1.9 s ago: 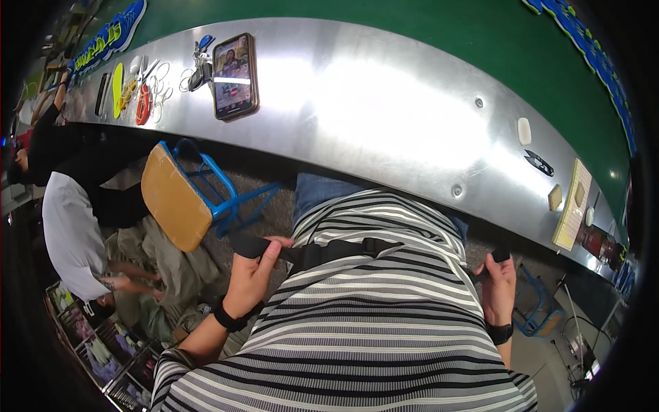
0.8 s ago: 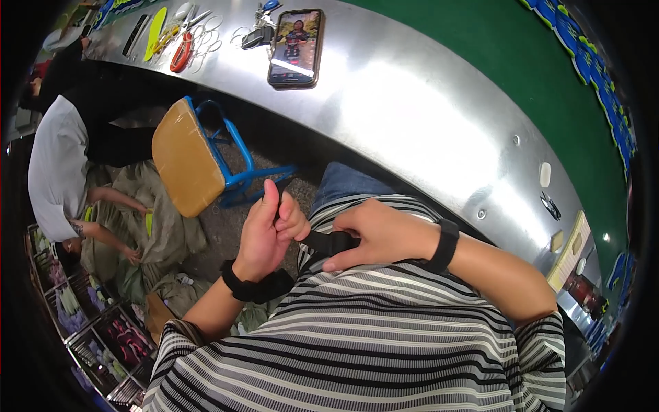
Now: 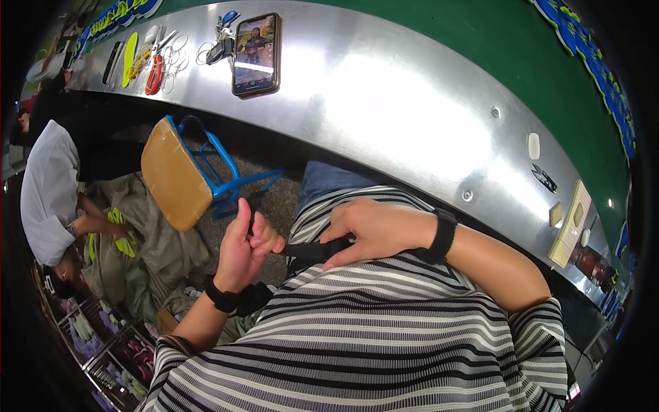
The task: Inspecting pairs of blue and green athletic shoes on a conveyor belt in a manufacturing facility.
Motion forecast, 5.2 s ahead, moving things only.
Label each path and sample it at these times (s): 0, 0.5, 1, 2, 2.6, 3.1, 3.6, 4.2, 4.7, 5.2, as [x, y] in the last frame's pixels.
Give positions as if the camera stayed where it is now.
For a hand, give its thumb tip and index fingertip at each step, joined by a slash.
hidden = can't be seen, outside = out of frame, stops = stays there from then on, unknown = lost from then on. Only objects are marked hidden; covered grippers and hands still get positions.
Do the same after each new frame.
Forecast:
left hand: [238, 199]/[252, 235] [269, 229]/[235, 192] [328, 260]/[344, 238] [458, 302]/[463, 285] [473, 300]/[462, 294] [453, 312]/[466, 298] [441, 318]/[454, 303] [445, 323]/[455, 306] [443, 310]/[450, 293] [369, 233]/[375, 206]
right hand: [333, 270]/[326, 247] [433, 254]/[425, 214] [465, 302]/[470, 278] [478, 284]/[474, 287] [483, 310]/[472, 324] [488, 303]/[471, 315] [475, 310]/[459, 322] [467, 319]/[447, 329] [451, 319]/[437, 329] [460, 276]/[466, 262]

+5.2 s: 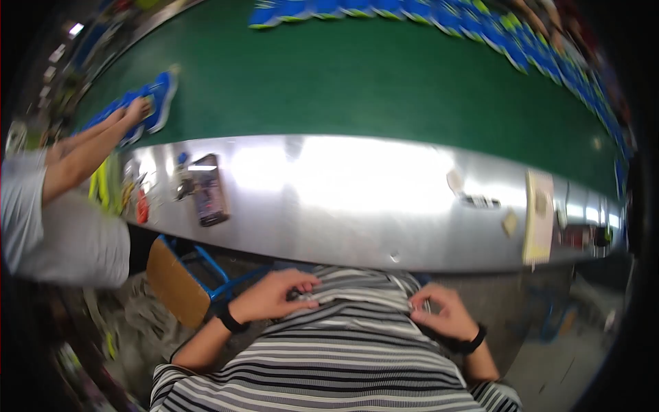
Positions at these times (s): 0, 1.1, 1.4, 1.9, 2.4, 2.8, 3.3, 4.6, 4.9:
blue and green athletic shoe: [138, 111] [138, 111] [138, 111] [138, 111] [153, 100] [157, 97] [299, 175] [287, 195] [282, 185]
blue and green athletic shoe: [160, 101] [160, 101] [160, 101] [160, 101] [172, 99] [179, 94] [350, 169] [352, 186] [352, 182]
left hand: [315, 305]/[319, 284] [320, 280]/[333, 271] [305, 282]/[309, 274] [237, 157]/[235, 153] [168, 114]/[140, 110] [168, 107]/[161, 108] [254, 195]/[246, 172] [289, 218]/[296, 197] [272, 218]/[278, 188]
right hand: [411, 317]/[414, 304] [411, 283]/[405, 273] [396, 290]/[394, 285] [382, 223]/[384, 190] [372, 232]/[385, 191] [364, 226]/[374, 182] [364, 189]/[378, 150] [373, 226]/[374, 194] [362, 227]/[368, 188]

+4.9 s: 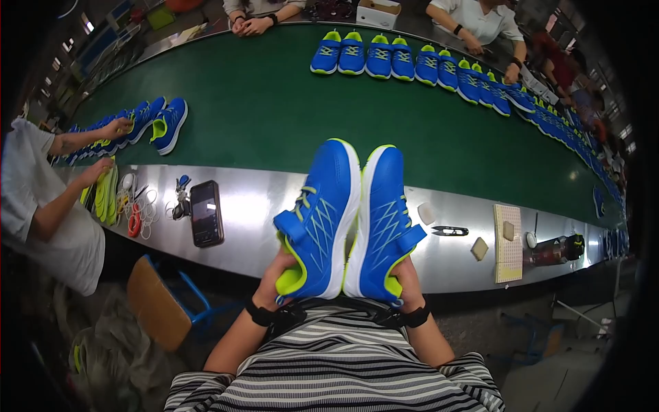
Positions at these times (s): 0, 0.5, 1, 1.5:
blue and green athletic shoe: [322, 221] [303, 205] [276, 222] [245, 211]
blue and green athletic shoe: [381, 225] [383, 207] [334, 218] [295, 211]
left hand: [296, 256]/[300, 228] [308, 262]/[283, 214] [303, 234]/[292, 208] [267, 249]/[266, 239]
right hand: [381, 268]/[385, 234] [385, 259]/[413, 214] [363, 240]/[379, 206] [340, 232]/[327, 227]

